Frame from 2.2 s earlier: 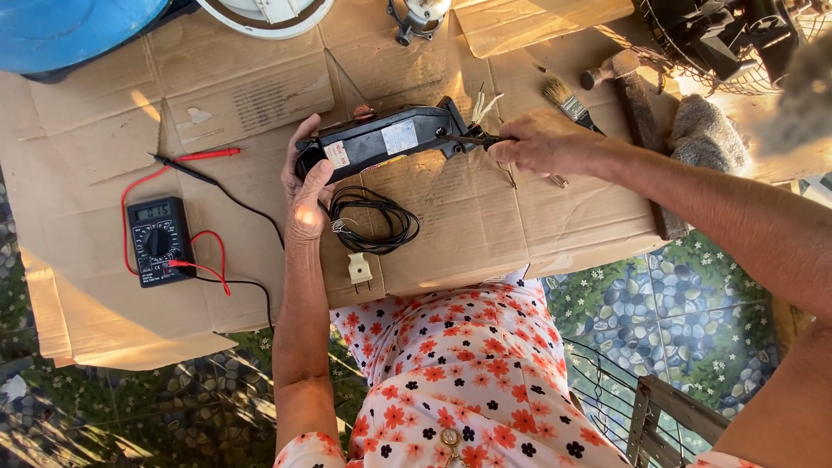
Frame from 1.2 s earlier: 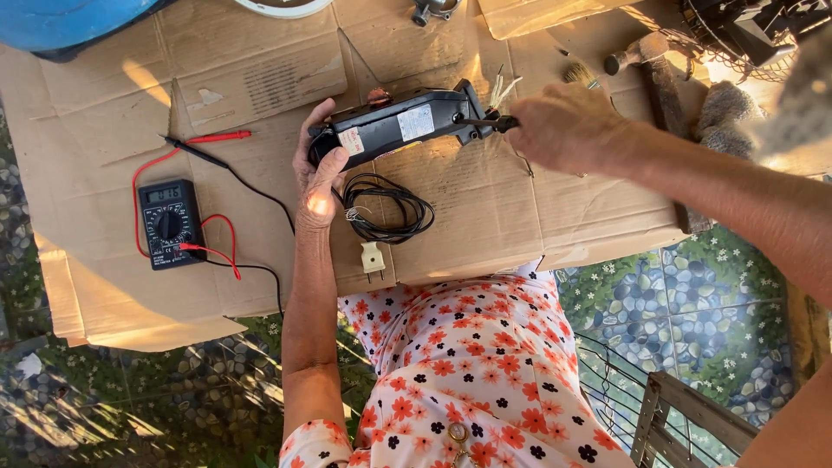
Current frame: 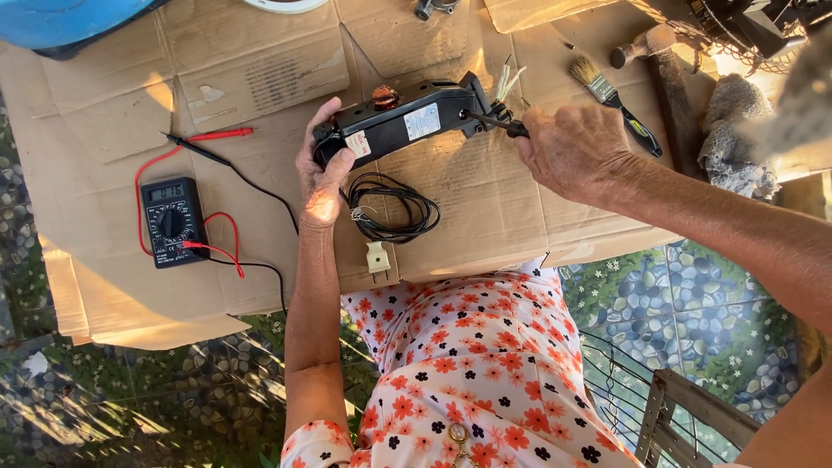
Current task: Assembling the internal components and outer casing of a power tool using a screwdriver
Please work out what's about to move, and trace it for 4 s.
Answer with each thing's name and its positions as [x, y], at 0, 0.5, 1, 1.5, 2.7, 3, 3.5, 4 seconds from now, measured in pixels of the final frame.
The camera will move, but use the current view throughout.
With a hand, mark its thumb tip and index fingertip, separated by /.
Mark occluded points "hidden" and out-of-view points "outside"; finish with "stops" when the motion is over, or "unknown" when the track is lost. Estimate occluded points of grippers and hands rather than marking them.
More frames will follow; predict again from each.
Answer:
black-handled screwdriver: [512, 127] [511, 128] [503, 130] [514, 128] [509, 123] [495, 124] [503, 127] [508, 136]
left hand: [350, 149]/[333, 100] [353, 149]/[335, 102] [350, 148]/[335, 100] [351, 143]/[337, 99] [352, 144]/[340, 103] [349, 149]/[337, 109] [354, 153]/[337, 105] [361, 165]/[341, 107]
right hand: [518, 143]/[547, 138] [519, 135]/[537, 155] [546, 138]/[543, 128] [524, 147]/[549, 138] [528, 129]/[540, 129] [530, 132]/[534, 135] [515, 141]/[535, 143] [545, 157]/[552, 160]

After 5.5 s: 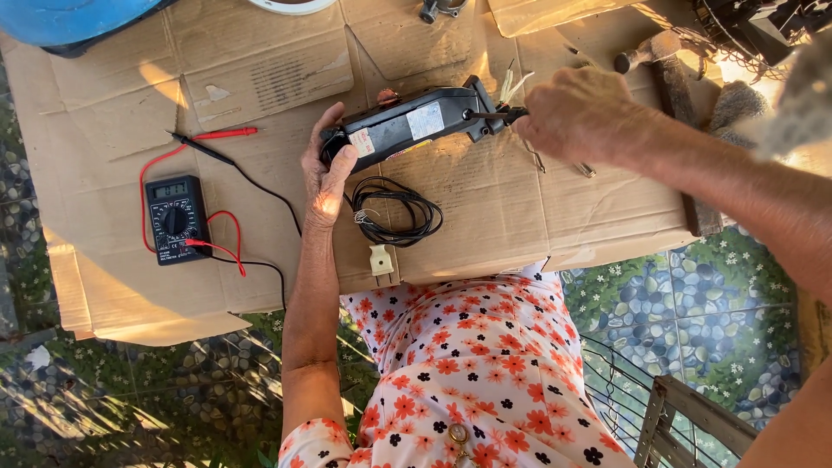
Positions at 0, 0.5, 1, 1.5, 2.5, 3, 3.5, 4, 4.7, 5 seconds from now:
black plastic housing with stickers: [408, 124] [410, 126] [414, 122] [401, 117] [412, 160] [337, 100] [399, 120] stops
black-handled screwdriver: [510, 116] [515, 132] [526, 140] [542, 150] [528, 154] [524, 154] [560, 150] [517, 124] hidden hidden
coiled black power cord with cream plug: [395, 212] [395, 212] [395, 212] [395, 212] [402, 281] [346, 228] [371, 212] [365, 207] [293, 222] [293, 222]
left hand: [351, 148]/[341, 108] [360, 155]/[340, 108] [369, 164]/[344, 110] [345, 145]/[321, 102] [387, 231]/[417, 221] [288, 141]/[257, 103] [318, 106]/[341, 122] [420, 253]/[416, 220] [419, 149]/[386, 88] [422, 147]/[384, 82]
right hand: [520, 121]/[557, 139] [538, 151]/[552, 153] [541, 146]/[555, 151] [553, 163]/[562, 156] [536, 168]/[546, 169] [532, 167]/[539, 166] [564, 166]/[581, 165] [530, 132]/[546, 120] [458, 131]/[491, 143] [462, 133]/[471, 118]

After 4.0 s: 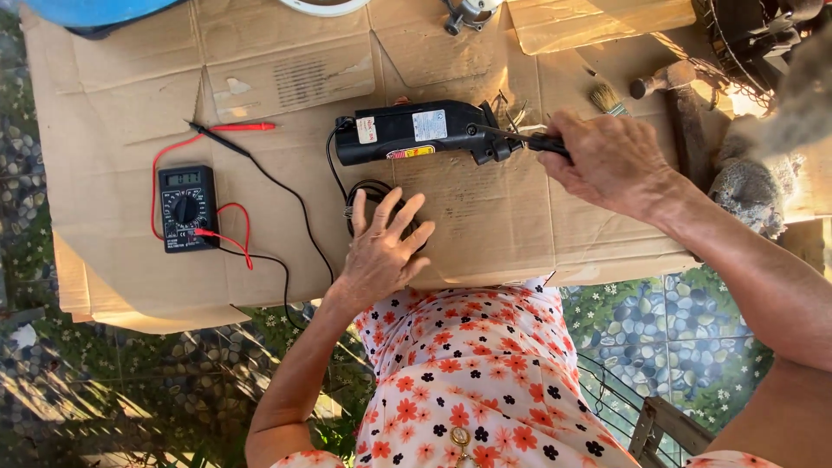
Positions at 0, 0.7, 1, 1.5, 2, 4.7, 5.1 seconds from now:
black-handled screwdriver: [534, 142] hidden hidden hidden [482, 114] [504, 93] hidden
coiled black power cord with cream plug: [377, 211] [306, 224] stops
left hand: [427, 260]/[426, 228] [434, 158]/[409, 96] [437, 156]/[408, 90] [429, 155]/[344, 100] [422, 158]/[354, 110] [422, 156]/[354, 110] [409, 147]/[356, 112]
right hand: [546, 151]/[562, 140] [477, 144]/[510, 158] [480, 146]/[490, 132] [479, 132]/[500, 156] [496, 100]/[510, 92] [543, 6]/[558, 46] [406, 141]/[393, 156]

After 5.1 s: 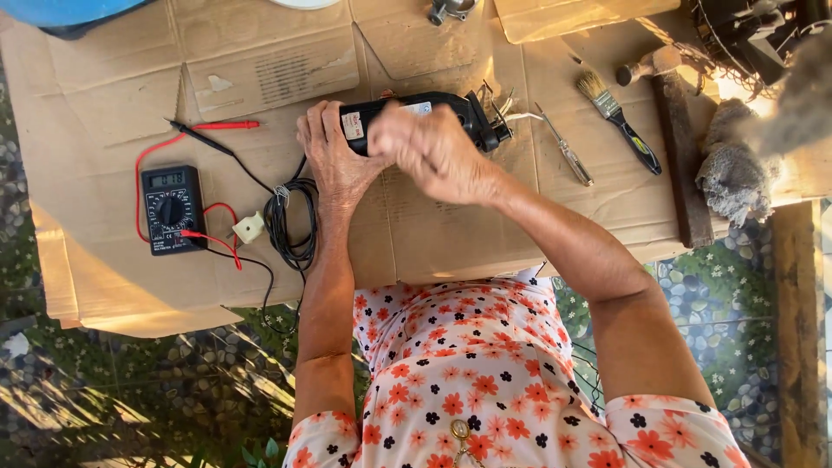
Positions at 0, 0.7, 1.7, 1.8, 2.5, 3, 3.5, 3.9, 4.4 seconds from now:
black-handled screwdriver: hidden hidden [485, 105] [486, 118] [495, 93] [490, 84] [480, 92] hidden hidden
left hand: [398, 138]/[342, 103] [412, 150]/[342, 102] stops

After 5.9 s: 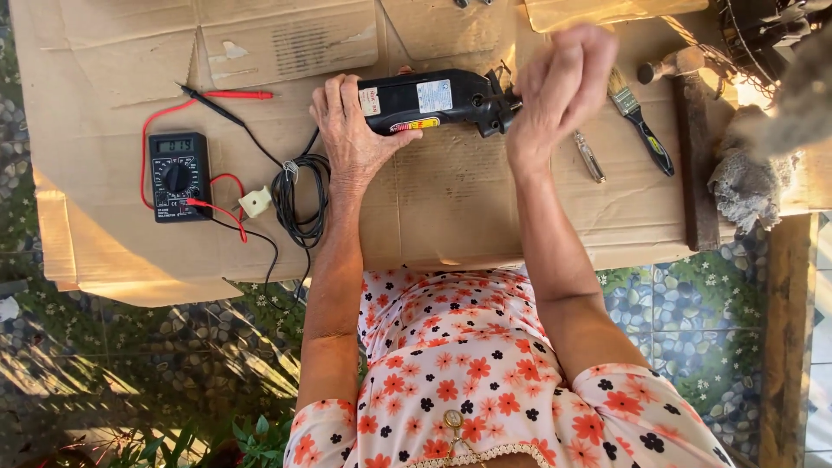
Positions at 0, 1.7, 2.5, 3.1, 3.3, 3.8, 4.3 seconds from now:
black plastic housing with stickers: [428, 101] [429, 95] [427, 95] [427, 94] [428, 95] [410, 104] [429, 94]
black-handled screwdriver: [512, 96] [520, 48] hidden hidden hidden hidden [533, 79]
right hand: [565, 39]/[555, 54] outside [553, 21]/[534, 35] [527, 12]/[519, 5] [501, 22]/[493, 28] [416, 53]/[396, 59] [590, 29]/[602, 43]

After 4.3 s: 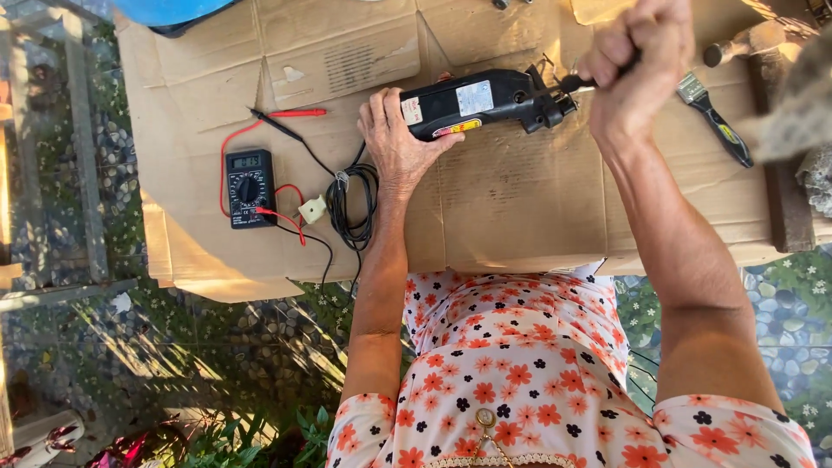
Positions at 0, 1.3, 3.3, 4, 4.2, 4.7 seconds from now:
black-handled screwdriver: [572, 83] [533, 69] hidden hidden hidden hidden
right hand: [633, 26]/[646, 40] [542, 26]/[525, 16] outside/[530, 28] [459, 44]/[449, 46] outside/[547, 24] outside/[536, 35]

